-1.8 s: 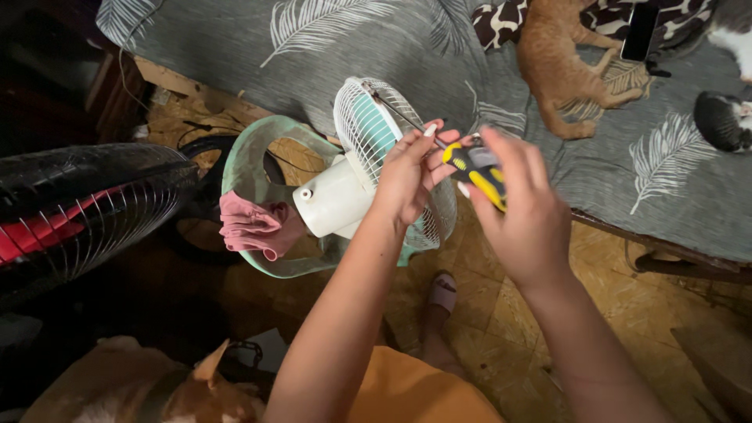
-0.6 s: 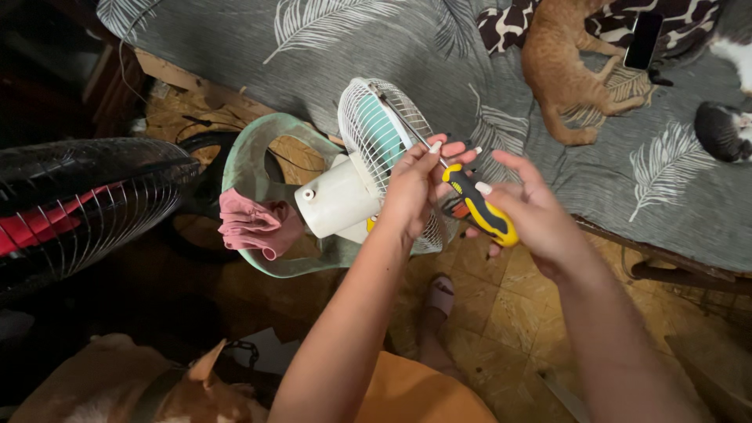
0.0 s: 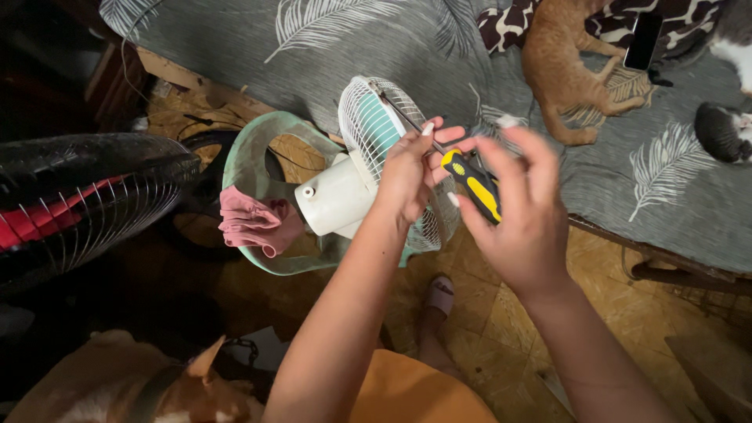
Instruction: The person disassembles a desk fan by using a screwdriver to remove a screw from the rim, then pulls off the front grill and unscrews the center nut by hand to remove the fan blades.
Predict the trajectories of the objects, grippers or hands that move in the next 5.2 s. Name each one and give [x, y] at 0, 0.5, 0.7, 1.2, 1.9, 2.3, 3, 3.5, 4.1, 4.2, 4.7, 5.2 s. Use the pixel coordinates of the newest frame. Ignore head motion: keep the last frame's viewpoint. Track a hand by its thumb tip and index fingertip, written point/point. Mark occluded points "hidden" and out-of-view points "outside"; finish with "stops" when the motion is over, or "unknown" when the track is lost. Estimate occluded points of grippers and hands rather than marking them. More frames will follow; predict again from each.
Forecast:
yellow and black screwdriver: [459, 168] [453, 179] [453, 175] [485, 182] [463, 131] [427, 79] [442, 96] [449, 117] [470, 95] stops
white desk fan with teal blades: [361, 186] [361, 186] [361, 186] [356, 191] [375, 180] [383, 169] [406, 140] [404, 137] [375, 164] [374, 171] [367, 176] [376, 168]
white wire front grill: [430, 209] [430, 209] [430, 209] [432, 188] [454, 165] [463, 137] [453, 108] [453, 103] [460, 139] [460, 150] [455, 160] [449, 157]
white plastic rim ring: [398, 126] [398, 126] [398, 126] [421, 181] [424, 180] [422, 169] [413, 149] [412, 147] [419, 153] [420, 164] [411, 158] [402, 165]
left hand: [426, 129]/[441, 120] [425, 136]/[440, 128] [426, 136]/[440, 137] [432, 154]/[383, 103] [411, 112]/[379, 92] [401, 97]/[376, 87] [399, 86]/[375, 82] [400, 84]/[376, 77] [412, 129]/[394, 121] [409, 135]/[392, 127] [415, 154]/[387, 139] [435, 185]/[370, 169]
right hand: [461, 198]/[484, 144] [473, 188]/[477, 149] [458, 205]/[482, 141] [500, 215]/[512, 157] [488, 145]/[483, 141] [444, 94]/[442, 79] [448, 112]/[457, 79] [466, 131]/[477, 112] [400, 104]/[380, 100] [417, 120]/[393, 117] [412, 121]/[398, 114] [415, 118]/[408, 114]

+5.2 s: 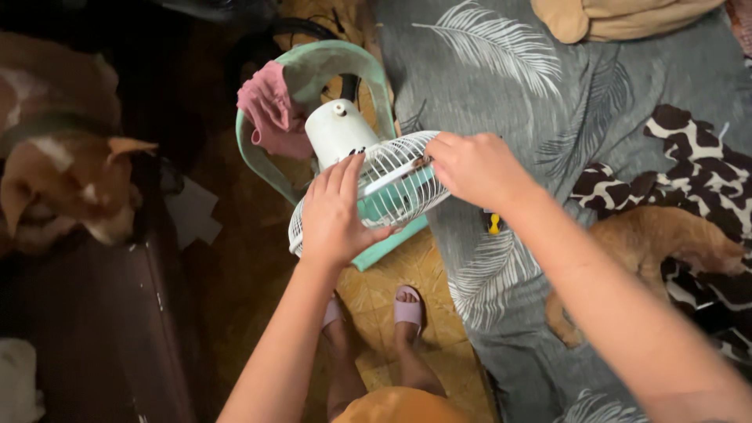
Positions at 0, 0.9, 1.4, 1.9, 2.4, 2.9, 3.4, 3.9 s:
yellow and black screwdriver: [493, 220] [493, 220] [493, 220] [493, 220] [493, 220] [493, 220] [495, 217] [495, 194]
white desk fan with teal blades: [356, 155] [367, 151] [367, 152] [368, 153] [372, 154] [375, 156] [377, 164] [370, 176]
white wire front grill: [397, 203] [399, 204] [394, 204] [394, 207] [397, 207] [402, 208] [419, 205] [434, 208]
white plastic rim ring: [382, 182] [382, 180] [377, 181] [376, 184] [380, 184] [384, 185] [393, 189] [417, 188]
left hand: [391, 230]/[357, 155] [384, 231]/[365, 156] [376, 230]/[363, 154] [371, 234]/[365, 159] [371, 235]/[367, 159] [379, 238]/[368, 161] [405, 233]/[376, 153] [427, 200]/[404, 135]
right hand: [437, 166]/[436, 157] [435, 169]/[431, 157] [430, 176]/[430, 169] [453, 168]/[455, 166] [453, 178]/[456, 172] [486, 180]/[502, 165] [493, 231]/[511, 221] [488, 210]/[485, 209]

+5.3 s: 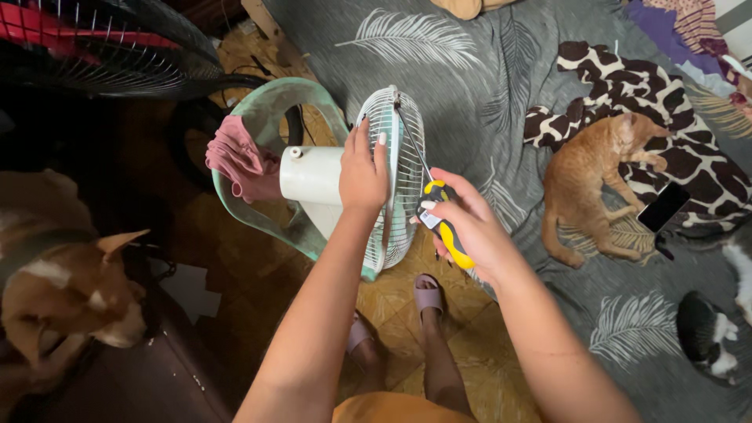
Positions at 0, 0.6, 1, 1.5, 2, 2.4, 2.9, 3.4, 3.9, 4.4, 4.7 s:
yellow and black screwdriver: [437, 195] [430, 200] [427, 195] [431, 184] [434, 150] [437, 149] [410, 172] [418, 172] [426, 167] [434, 150] [433, 143]
white wire front grill: [407, 182] [406, 180] [404, 177] [407, 175] [407, 176] [407, 180] [408, 178] [407, 162] [410, 181] stops
white plastic rim ring: [391, 176] [390, 178] [390, 178] [393, 176] [396, 173] [393, 185] [390, 211] [395, 139] [396, 138] [394, 133] [395, 129]
left hand: [381, 141]/[365, 119] [380, 142]/[364, 119] [380, 143]/[363, 120] [386, 143]/[365, 121] [386, 142]/[366, 113] [389, 160]/[404, 116] [404, 142]/[403, 114] [406, 155]/[382, 116] [402, 153]/[384, 120] stops
right hand: [432, 207]/[431, 174] [424, 207]/[423, 175] [437, 198]/[427, 171] [410, 194]/[436, 150] [444, 182]/[433, 145] [452, 190]/[432, 143] [433, 197]/[454, 161] [430, 198]/[420, 196] [422, 210]/[436, 146] [452, 198]/[429, 152] [450, 188]/[425, 150]

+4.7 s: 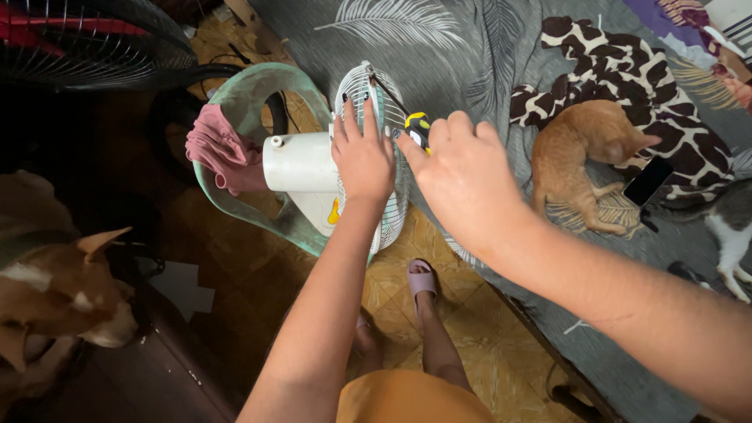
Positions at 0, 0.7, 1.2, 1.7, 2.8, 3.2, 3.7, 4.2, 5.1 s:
yellow and black screwdriver: [417, 126] [465, 93] [444, 122] [421, 93] [502, 70] stops
white desk fan with teal blades: [325, 165] [320, 154] [331, 151] [344, 148] [340, 134] [341, 131] [339, 133] [335, 131] [335, 146]
white wire front grill: [398, 167] [395, 163] [401, 165] [414, 157] [404, 150] [402, 149] [404, 151] [400, 154] [391, 177]
white plastic rim ring: [380, 115] [376, 128] [389, 165] [399, 152] [380, 146] stops
left hand: [387, 134]/[366, 101] [386, 139]/[359, 102] [401, 120]/[378, 101] [399, 119]/[388, 108] [417, 174]/[357, 121] [419, 171]/[356, 123] [423, 168]/[359, 119] [416, 162]/[350, 120] [382, 135]/[348, 123]
right hand: [436, 171]/[409, 133] [481, 115]/[486, 98] [437, 143]/[450, 129] [420, 120]/[420, 125] [405, 118]/[389, 97] [419, 126]/[410, 110] [416, 130]/[407, 115] [414, 134]/[417, 110] [400, 139]/[413, 131]

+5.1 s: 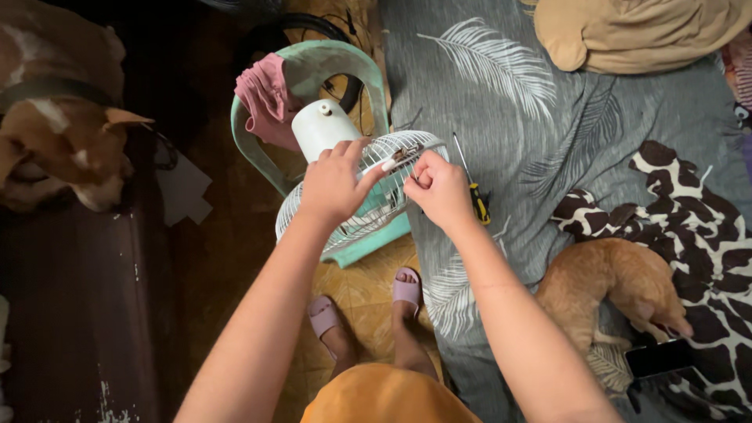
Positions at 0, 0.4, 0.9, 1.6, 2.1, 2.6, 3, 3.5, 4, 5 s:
white desk fan with teal blades: [338, 153] [337, 151] [337, 151] [340, 176] [343, 171] [340, 171] [334, 181] stops
white wire front grill: [378, 209] [376, 208] [386, 204] [407, 230] [455, 196] [485, 201] [483, 218] [478, 190] [467, 193] [477, 190]
white plastic rim ring: [376, 176] [373, 177] [387, 158] [383, 172] [386, 176] [390, 176] [377, 189] [383, 185] [387, 186] [356, 205]
left hand: [385, 167]/[365, 139] [383, 170]/[366, 139] [385, 163]/[368, 134] [375, 146]/[358, 119] [391, 163]/[362, 128] [375, 166]/[384, 134] [376, 173]/[384, 135] [375, 173]/[386, 138] [388, 174]/[394, 144] [320, 229]/[324, 189]
right hand: [408, 180]/[423, 180] [407, 186]/[422, 182] [411, 169]/[409, 165] [452, 193]/[451, 200] [477, 194]/[478, 202] [544, 197]/[560, 192] [555, 250]/[554, 238] [491, 252]/[506, 248] [469, 246]/[477, 249] [422, 170]/[425, 146]

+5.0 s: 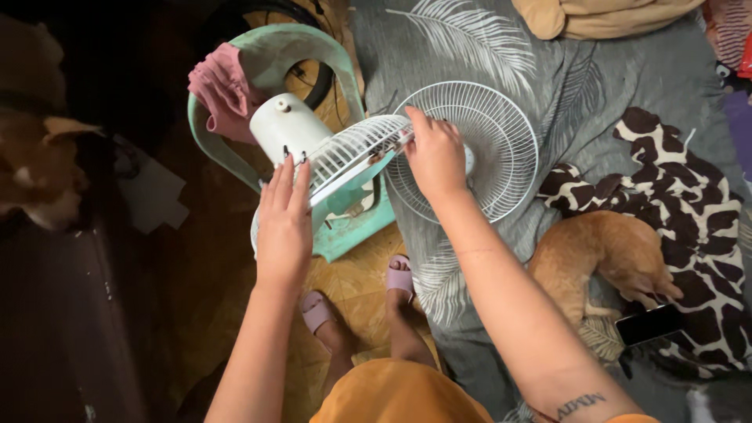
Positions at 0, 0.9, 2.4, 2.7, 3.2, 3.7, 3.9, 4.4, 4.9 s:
white desk fan with teal blades: [320, 159] [325, 136] [323, 173] [324, 174] [335, 159] [339, 161] [340, 166] [339, 161] [333, 150]
white plastic rim ring: [343, 180] [357, 204] [463, 152] [466, 151] [430, 182] stops
small white center nut: hidden hidden [331, 225] [331, 225] [331, 225] [340, 217] [343, 220] [348, 218] [356, 208]
left hand: [303, 204]/[304, 162] [258, 219]/[258, 222] [433, 219]/[423, 210] [377, 225]/[373, 218] [315, 215]/[306, 223] [327, 210]/[340, 216] [329, 214]/[342, 215] [339, 205]/[349, 216] [342, 199]/[361, 209]
right hand: [408, 137]/[409, 111] [316, 195]/[293, 159] [438, 195]/[436, 192] [435, 194]/[436, 177] [421, 146]/[427, 146] [349, 223]/[345, 230] [351, 221]/[338, 227] [345, 220]/[340, 232] [349, 214]/[352, 223]

